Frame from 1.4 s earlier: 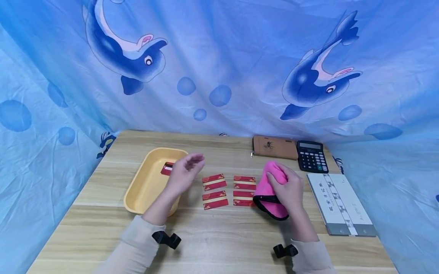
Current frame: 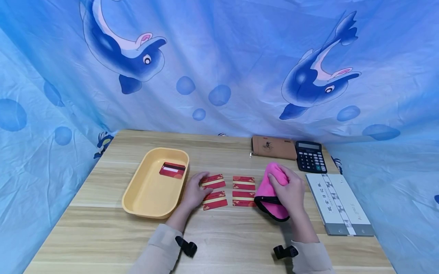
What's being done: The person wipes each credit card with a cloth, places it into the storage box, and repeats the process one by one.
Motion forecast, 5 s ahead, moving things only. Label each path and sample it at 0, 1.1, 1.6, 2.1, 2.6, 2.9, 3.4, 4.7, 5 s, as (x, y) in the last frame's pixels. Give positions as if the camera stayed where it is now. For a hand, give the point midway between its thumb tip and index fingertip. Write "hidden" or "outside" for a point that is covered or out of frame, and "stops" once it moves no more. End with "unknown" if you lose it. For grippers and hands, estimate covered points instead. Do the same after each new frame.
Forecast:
pink cloth with black trim: (272, 193) (269, 193) (266, 193) (259, 190) (247, 182) (236, 184) (250, 179) (256, 180) (254, 182)
red and gold credit card: (213, 182) (215, 181) (222, 174) (222, 168) (230, 164) (242, 159) (234, 165) (226, 167) (219, 170)
left hand: (207, 182) (209, 181) (210, 173) (206, 163) (222, 165) (227, 165) (224, 166) (209, 162) (211, 161)
right hand: (272, 170) (269, 171) (263, 171) (254, 170) (240, 163) (228, 164) (246, 157) (252, 158) (251, 160)

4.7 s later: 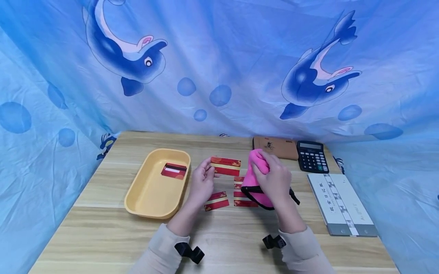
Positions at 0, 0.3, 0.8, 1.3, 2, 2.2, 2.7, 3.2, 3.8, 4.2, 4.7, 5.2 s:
pink cloth with black trim: (256, 180) (255, 181) (255, 181) (255, 180) (244, 182) (237, 181) (245, 178) (228, 185) (251, 180) (256, 181) (260, 183) (261, 184)
red and gold credit card: (226, 167) (218, 169) (216, 165) (225, 167) (230, 164) (231, 160) (228, 160) (237, 157) (223, 157) (209, 151) (185, 142) (169, 151)
left hand: (210, 162) (211, 161) (216, 166) (214, 166) (220, 167) (223, 168) (216, 166) (219, 167) (208, 163) (195, 157) (168, 147) (153, 157)
right hand: (252, 157) (251, 159) (252, 159) (254, 158) (237, 162) (230, 164) (239, 159) (221, 167) (249, 160) (254, 161) (258, 162) (259, 163)

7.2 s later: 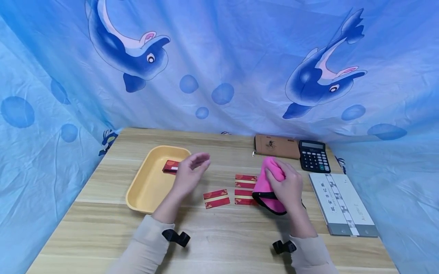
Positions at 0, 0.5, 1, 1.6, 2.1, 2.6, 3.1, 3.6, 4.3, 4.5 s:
pink cloth with black trim: (268, 186) (271, 190) (274, 191) (274, 191) (276, 191) (277, 191) (277, 191) (275, 193) (262, 187) (254, 184)
red and gold credit card: (246, 181) (246, 181) (246, 181) (245, 181) (243, 183) (242, 182) (239, 181) (238, 176) (241, 169) (244, 168)
left hand: (205, 159) (223, 173) (232, 177) (236, 181) (235, 182) (236, 183) (235, 184) (228, 175) (230, 163) (235, 165)
right hand: (267, 164) (270, 168) (272, 169) (274, 169) (276, 169) (278, 169) (278, 170) (276, 171) (258, 165) (249, 164)

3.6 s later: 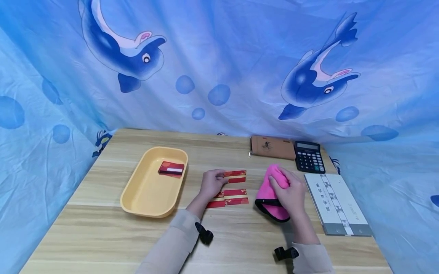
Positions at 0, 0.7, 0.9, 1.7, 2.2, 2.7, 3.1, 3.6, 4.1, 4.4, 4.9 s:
pink cloth with black trim: (272, 193) (258, 188) (250, 185) (252, 180) (246, 181) (244, 180) (258, 179) (258, 181) (257, 180) (255, 180) (245, 182)
red and gold credit card: (235, 177) (238, 169) (239, 168) (236, 166) (230, 162) (232, 166) (229, 165) (216, 167) (216, 163) (222, 165) (230, 163)
left hand: (224, 176) (227, 164) (231, 165) (222, 165) (219, 161) (223, 166) (211, 162) (215, 168) (210, 157) (214, 160) (217, 163)
right hand: (272, 172) (255, 166) (245, 165) (251, 159) (243, 162) (242, 160) (257, 158) (258, 159) (257, 159) (255, 160) (242, 164)

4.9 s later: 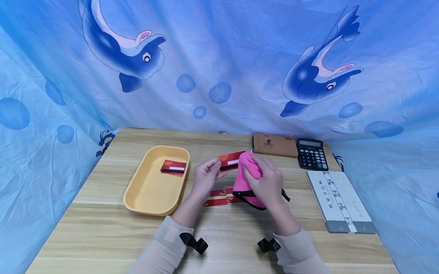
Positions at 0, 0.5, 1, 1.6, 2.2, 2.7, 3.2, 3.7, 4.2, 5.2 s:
pink cloth with black trim: (246, 180) (236, 182) (237, 181) (249, 180) (260, 181) (263, 183) stops
red and gold credit card: (230, 161) (242, 157) (243, 157) (232, 163) (220, 156) (206, 144) (184, 140) (172, 149) (174, 163) (172, 167)
left hand: (218, 161) (225, 164) (225, 163) (217, 163) (205, 156) (189, 144) (167, 140) (155, 152) (157, 162) (161, 150)
right hand: (243, 162) (229, 165) (231, 164) (246, 159) (258, 159) (263, 161) (265, 162) stops

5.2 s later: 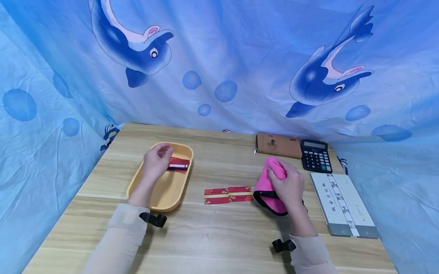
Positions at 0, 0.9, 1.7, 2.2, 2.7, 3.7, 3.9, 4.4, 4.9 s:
red and gold credit card: (217, 196) (217, 196) (217, 196) (217, 196) (217, 197) (216, 196) (216, 192) (222, 182) (225, 166)
left hand: (166, 147) (207, 173) (210, 191) (209, 193) (210, 196) (209, 193) (207, 192) (209, 185) (210, 169)

